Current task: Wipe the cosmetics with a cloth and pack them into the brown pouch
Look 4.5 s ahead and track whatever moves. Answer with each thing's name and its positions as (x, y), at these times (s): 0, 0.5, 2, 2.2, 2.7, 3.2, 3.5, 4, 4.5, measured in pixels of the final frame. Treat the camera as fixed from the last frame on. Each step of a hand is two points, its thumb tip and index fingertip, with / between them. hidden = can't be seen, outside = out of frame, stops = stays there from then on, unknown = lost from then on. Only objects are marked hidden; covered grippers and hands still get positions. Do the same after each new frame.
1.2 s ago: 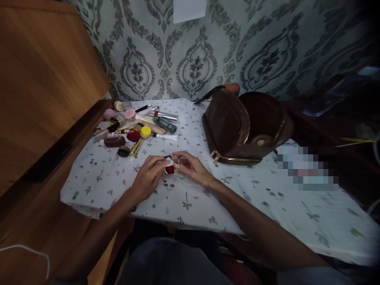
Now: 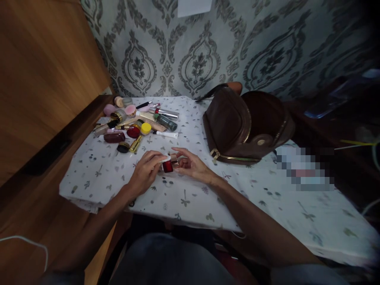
right hand: (174, 171)/(170, 151) (172, 165)/(172, 159) (174, 162)/(172, 156) (174, 167)/(171, 151) (175, 160)/(174, 158) (176, 162)/(172, 151) (176, 163)/(172, 151) (176, 159)/(174, 157) (178, 157)/(174, 152)

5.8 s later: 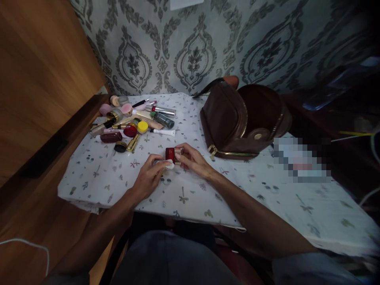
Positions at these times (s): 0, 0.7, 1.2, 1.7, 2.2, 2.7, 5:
red perfume bottle: (172, 155) (173, 155) (176, 162) (172, 161) (166, 162) (176, 156) hidden
small white cloth: (169, 165) (168, 166) (169, 159) (162, 152) (156, 167) (164, 167) (171, 160)
left hand: (163, 167)/(172, 163) (162, 169)/(174, 166) (163, 159)/(173, 156) (160, 153)/(168, 147) (161, 153)/(162, 154) (169, 156)/(169, 154) (173, 151)/(169, 152)
right hand: (174, 155)/(174, 150) (176, 150)/(175, 152) (181, 149)/(173, 154) (179, 155)/(171, 152) (173, 165)/(168, 152) (172, 165)/(174, 142) unknown

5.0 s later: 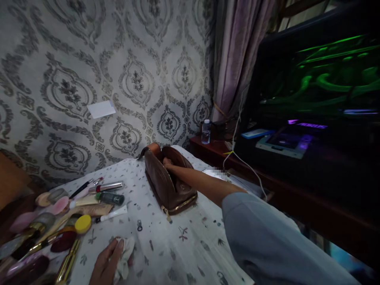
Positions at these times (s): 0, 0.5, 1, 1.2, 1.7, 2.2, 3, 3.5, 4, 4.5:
small white cloth: (124, 256) (124, 257) (124, 257) (118, 260) (68, 254) (16, 245) (31, 235) (25, 241) (60, 249) (100, 259)
frosted jar with gold lid: (42, 223) (42, 223) (42, 223) (42, 223) (42, 223) (42, 223) (41, 219) (51, 222) (115, 248) (120, 242)
left hand: (122, 242)/(120, 243) (122, 240)/(123, 244) (122, 241)/(121, 241) (121, 242)/(121, 255) (69, 240)/(71, 251) (18, 230)/(27, 230) (49, 223)/(38, 221) (50, 224)/(41, 218) unknown

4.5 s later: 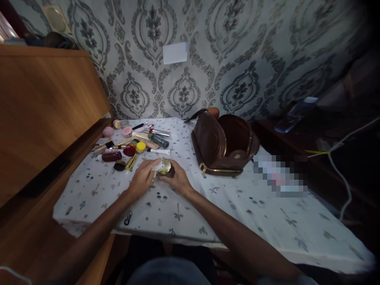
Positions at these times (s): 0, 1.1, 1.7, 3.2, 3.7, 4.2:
small white cloth: (157, 168) (157, 180) (159, 166) (158, 174) (153, 173) (151, 171)
left hand: (154, 169)/(162, 163) (154, 182)/(159, 181) (158, 163)/(162, 161) (163, 179)/(159, 163) (158, 178)/(157, 169) (145, 171)/(155, 165)
right hand: (159, 177)/(163, 160) (160, 178)/(163, 162) (157, 180)/(158, 167) (159, 179)/(159, 162) stops

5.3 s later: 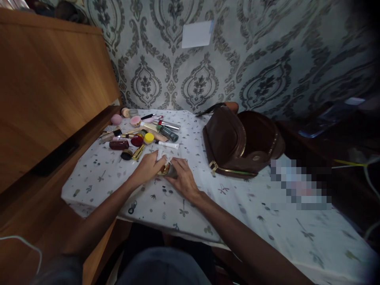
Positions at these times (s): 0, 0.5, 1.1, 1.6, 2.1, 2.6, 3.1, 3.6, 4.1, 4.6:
small white cloth: (159, 165) (156, 163) (166, 170) (158, 163) (162, 167) (164, 165) (159, 168) (156, 166) (159, 163) (168, 167)
frosted jar with gold lid: (168, 169) (168, 167) (170, 167) (167, 169) (172, 166) (175, 163) (173, 161) (169, 165) (170, 164) (172, 164)
left hand: (166, 157)/(163, 162) (159, 162)/(159, 158) (159, 178)/(167, 167) (160, 157)/(160, 153) (161, 167)/(165, 162) (163, 166)/(166, 162) (160, 169)/(163, 167) (156, 169)/(159, 164) (160, 163)/(162, 158) (167, 174)/(172, 167)
right hand: (164, 175)/(164, 159) (165, 174)/(166, 156) (169, 174)/(166, 156) (164, 176)/(163, 159) (165, 174)/(169, 157) (169, 170)/(172, 154) (175, 163)/(177, 154) (170, 171)/(174, 159) stops

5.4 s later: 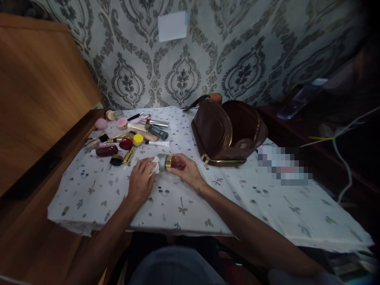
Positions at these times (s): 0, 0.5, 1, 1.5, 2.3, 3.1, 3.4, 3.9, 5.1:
small white cloth: (155, 165) (158, 168) (160, 168) (153, 166) (154, 170) (156, 174) (147, 172) (151, 175) (147, 171)
frosted jar with gold lid: (164, 162) (165, 166) (165, 166) (163, 167) (163, 168) (162, 172) (158, 176) (160, 174) (159, 180)
right hand: (167, 169)/(169, 158) (165, 174)/(165, 160) (165, 176)/(165, 158) (164, 175)/(166, 159) (164, 179)/(163, 161) (164, 183)/(162, 165) (163, 187)/(160, 167) (164, 184)/(162, 164) (164, 192)/(160, 169)

